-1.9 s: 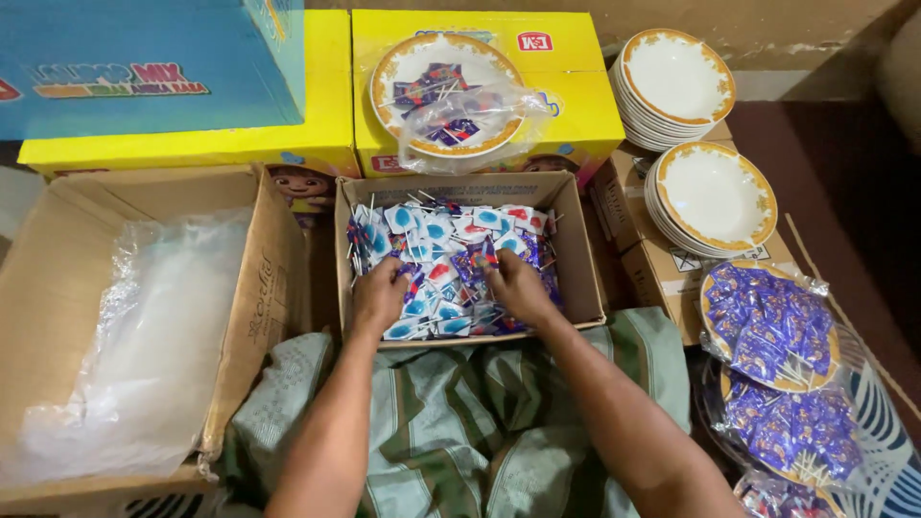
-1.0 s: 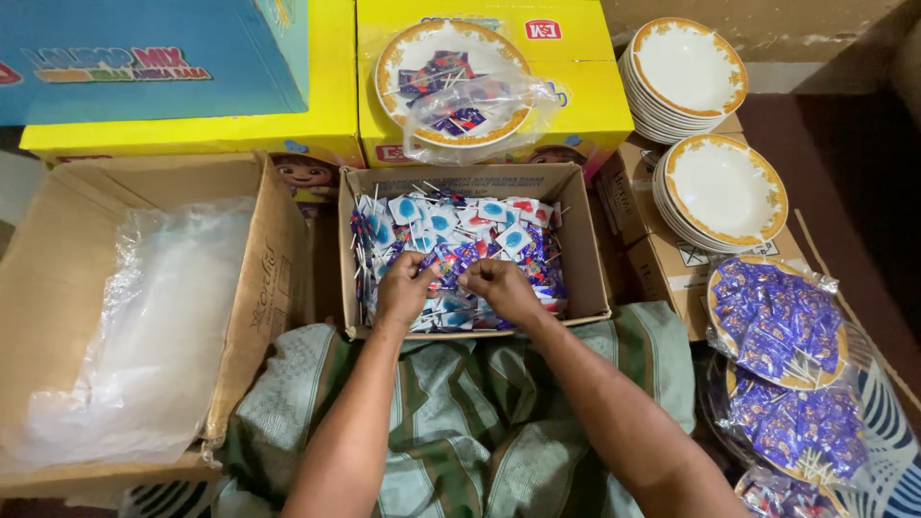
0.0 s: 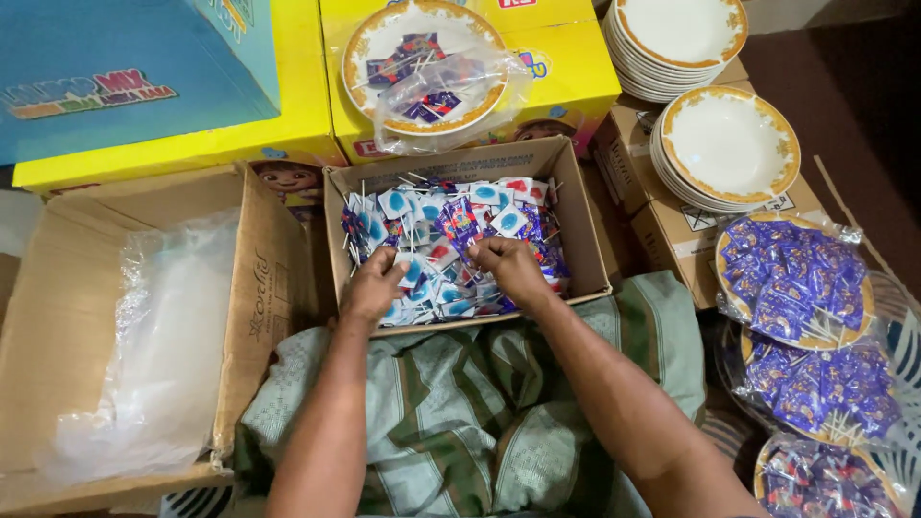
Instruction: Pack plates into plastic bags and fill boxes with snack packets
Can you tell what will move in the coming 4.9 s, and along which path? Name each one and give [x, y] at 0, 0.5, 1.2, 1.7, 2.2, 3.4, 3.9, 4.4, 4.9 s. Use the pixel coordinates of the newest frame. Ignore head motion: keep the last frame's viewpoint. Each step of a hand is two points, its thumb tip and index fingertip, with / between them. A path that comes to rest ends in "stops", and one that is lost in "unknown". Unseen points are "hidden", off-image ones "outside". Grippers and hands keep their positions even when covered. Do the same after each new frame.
bunch of purple lollipops: [459, 224] [455, 238] [453, 244] [465, 224] [475, 219] [448, 243] [448, 244] [444, 260] [449, 248]
left hand: [402, 264]/[401, 260] [433, 277]/[432, 279] [443, 283]/[442, 273] [410, 267]/[404, 271] [410, 282]/[417, 277] [411, 252]/[409, 247] [409, 252]/[401, 249] [420, 253]/[422, 254] [415, 246]/[415, 248]
right hand: [470, 250]/[468, 257] [461, 263]/[460, 271] [461, 270]/[462, 275] [478, 247]/[477, 256] [485, 245]/[483, 251] [460, 266]/[463, 272] [457, 269]/[457, 274] [453, 280]/[454, 293] [462, 264]/[464, 283]

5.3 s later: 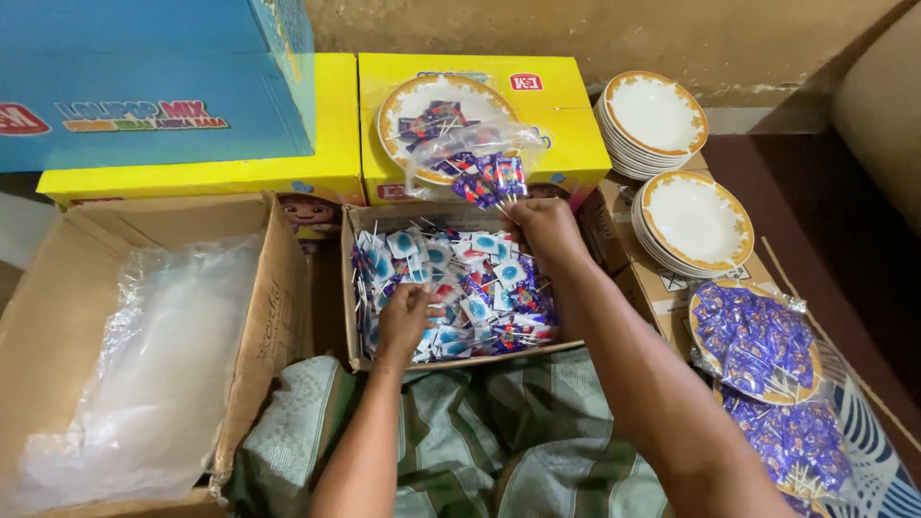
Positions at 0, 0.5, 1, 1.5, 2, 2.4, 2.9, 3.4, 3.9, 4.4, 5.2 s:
bunch of purple lollipops: [489, 181] [451, 134] [446, 126] stops
bunch of purple lollipops: hidden hidden hidden hidden hidden hidden [454, 292] [445, 309] stops
left hand: [427, 287]/[427, 289] [435, 291]/[432, 294] [428, 292]/[431, 296] [404, 304]/[408, 305] [424, 328]/[421, 312] [422, 301]/[406, 285] [432, 306]/[426, 296] [431, 307]/[433, 300] [429, 306]/[424, 302] [432, 304]/[431, 303] [423, 299]/[423, 287]
right hand: [510, 206]/[507, 220] [478, 131]/[476, 132] [495, 157]/[492, 148] [466, 306]/[467, 291] [474, 296]/[473, 293] [490, 283]/[476, 283] [474, 301]/[469, 297] [471, 313]/[468, 313] [482, 296]/[477, 285] [460, 318]/[455, 305] [457, 326]/[458, 318]

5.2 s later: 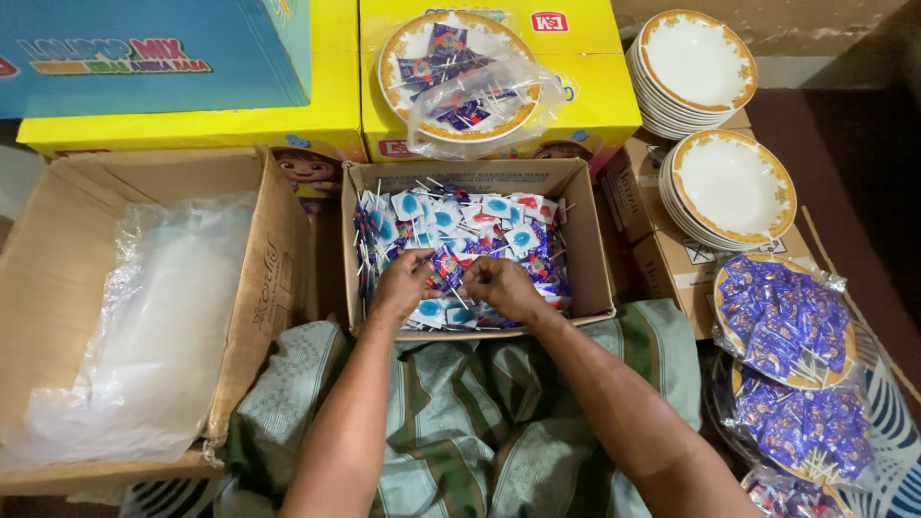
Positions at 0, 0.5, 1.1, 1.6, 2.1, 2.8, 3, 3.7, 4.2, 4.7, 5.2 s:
bunch of purple lollipops: [446, 269] [446, 270] [444, 265] [473, 238] [475, 236] [452, 252] [448, 251] [445, 261] [442, 275] [451, 262] [492, 113]
left hand: [427, 264]/[428, 251] [435, 262]/[430, 253] [434, 262]/[432, 248] [429, 306]/[436, 287] [425, 265]/[404, 264] [433, 262]/[422, 256] [430, 261]/[422, 255] [431, 274]/[432, 258] [433, 269]/[432, 243] [412, 242]/[407, 246] [438, 261]/[423, 269]
right hand: [461, 293]/[463, 285] [460, 291]/[458, 285] [457, 295]/[460, 297] [472, 266]/[469, 283] [476, 263]/[471, 277] [464, 276]/[465, 288] [464, 272]/[465, 285] [460, 284]/[463, 298] [458, 289]/[461, 305] [470, 277]/[473, 293] [514, 132]/[508, 154]

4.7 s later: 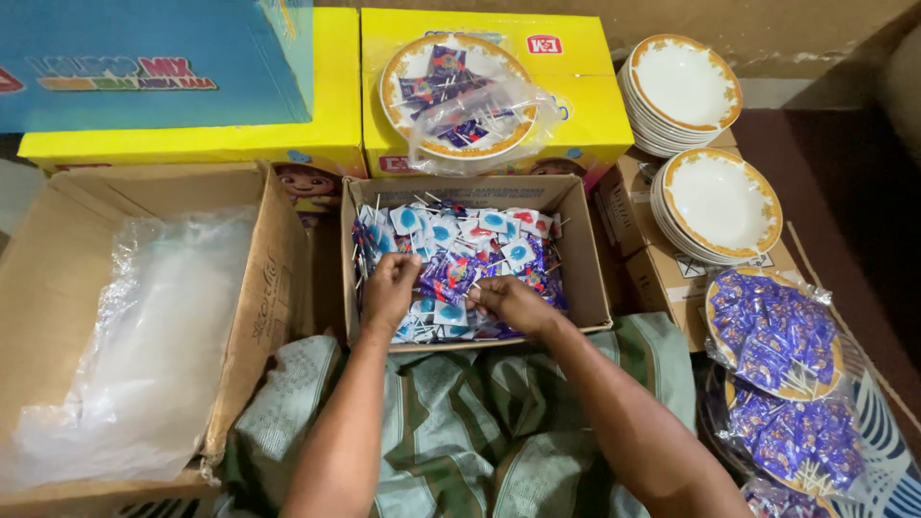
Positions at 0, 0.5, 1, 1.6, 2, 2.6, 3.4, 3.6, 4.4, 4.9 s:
bunch of purple lollipops: [450, 276] [494, 133] [440, 83] stops
bunch of purple lollipops: hidden hidden hidden hidden hidden hidden [435, 281] [440, 286] [441, 277] [455, 261]
left hand: [412, 256]/[407, 260] [438, 276]/[422, 284] [440, 283]/[425, 288] [409, 276]/[409, 286] [418, 307]/[417, 297] [436, 297]/[428, 291] [434, 296]/[434, 284] [447, 303]/[446, 279] [441, 280]/[435, 268] [433, 272]/[424, 272]
right hand: [470, 291]/[473, 308] [514, 152]/[508, 172] [449, 99]/[444, 103] [480, 146]/[471, 128] [451, 332]/[444, 306] [463, 290]/[459, 278] [464, 291]/[473, 274] [458, 290]/[454, 283] [448, 312]/[444, 314] [461, 288]/[460, 299]

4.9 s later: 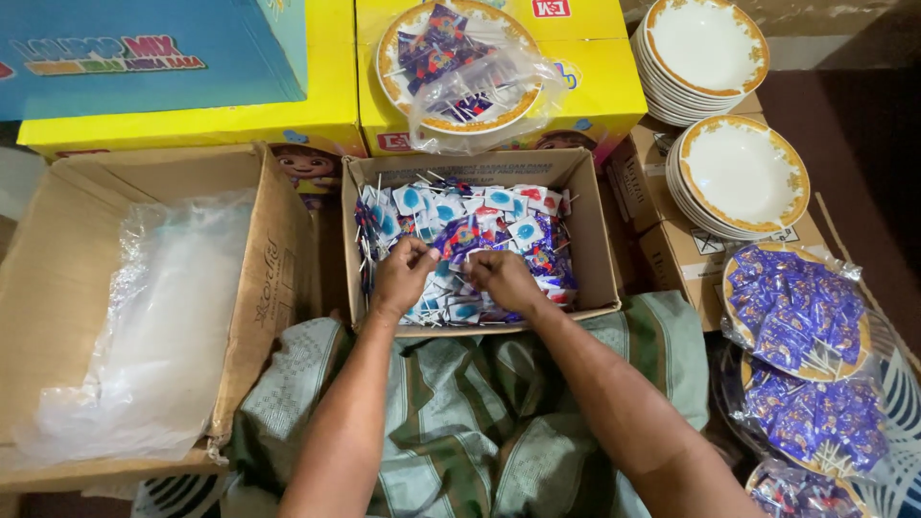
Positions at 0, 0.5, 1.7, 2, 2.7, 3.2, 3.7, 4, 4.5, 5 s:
bunch of purple lollipops: [459, 240] [477, 232] [486, 228] [485, 228] [482, 230] [457, 238] [455, 246] [472, 230] [471, 231] [461, 237]
left hand: [437, 252]/[429, 252] [444, 303]/[429, 295] [425, 278]/[424, 282] [419, 271]/[423, 273] [418, 281]/[421, 283] [465, 268]/[449, 275] [464, 270]/[445, 286] [417, 290]/[414, 272] [408, 280]/[428, 264] [438, 264]/[430, 242]
right hand: [466, 269]/[464, 280] [469, 262]/[465, 270] [482, 261]/[478, 266] [482, 260]/[479, 269] [484, 259]/[478, 261] [477, 266]/[469, 267] [473, 268]/[470, 277] [488, 255]/[481, 263] [485, 257]/[480, 269] [480, 259]/[475, 264]

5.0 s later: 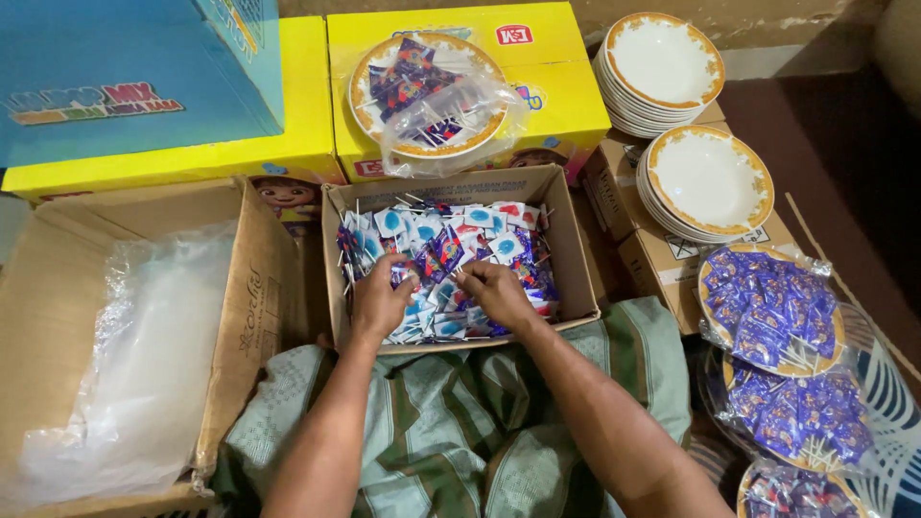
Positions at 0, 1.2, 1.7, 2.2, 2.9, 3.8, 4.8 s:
bunch of purple lollipops: [440, 256] [425, 283] [445, 264] [467, 123] [431, 80] stops
left hand: [417, 283]/[409, 263] [420, 279]/[417, 272] [408, 265]/[405, 260] [421, 274]/[418, 273] [429, 279]/[422, 283] [419, 308]/[415, 296] [403, 268]/[408, 271]
right hand: [458, 276]/[454, 281] [443, 302]/[441, 311] [463, 285]/[463, 296] [485, 138]/[484, 155] [466, 107]/[465, 102] [447, 293]/[441, 278] [454, 259]/[460, 256]

